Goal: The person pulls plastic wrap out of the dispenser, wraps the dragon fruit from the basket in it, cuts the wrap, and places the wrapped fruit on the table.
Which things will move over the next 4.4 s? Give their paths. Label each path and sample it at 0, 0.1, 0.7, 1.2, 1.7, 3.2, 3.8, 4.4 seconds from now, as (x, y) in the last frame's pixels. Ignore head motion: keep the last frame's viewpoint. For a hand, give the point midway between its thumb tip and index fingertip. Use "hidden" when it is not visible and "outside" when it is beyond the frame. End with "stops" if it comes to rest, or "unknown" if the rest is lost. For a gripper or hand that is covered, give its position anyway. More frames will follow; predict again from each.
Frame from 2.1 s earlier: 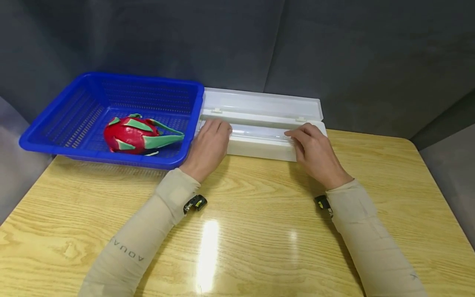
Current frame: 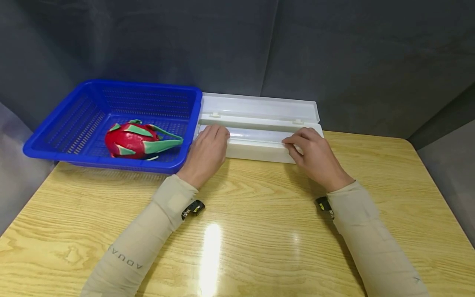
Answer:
left hand: (234, 136) (234, 136) (234, 136) (234, 140) (231, 138) (230, 146) (229, 150) (228, 152)
right hand: (291, 145) (291, 145) (298, 139) (300, 140) (301, 140) (303, 146) (304, 150) (305, 155)

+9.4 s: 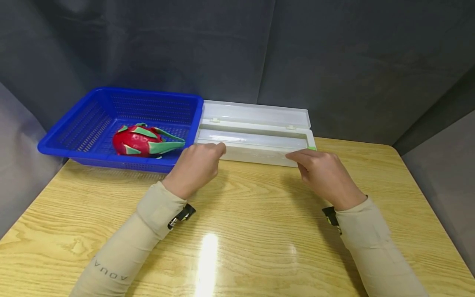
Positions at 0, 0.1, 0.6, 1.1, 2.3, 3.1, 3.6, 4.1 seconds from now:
left hand: (222, 157) (222, 156) (221, 157) (223, 154) (225, 146) (224, 145) stops
right hand: (299, 159) (300, 158) (302, 157) (303, 157) (307, 154) (307, 151) stops

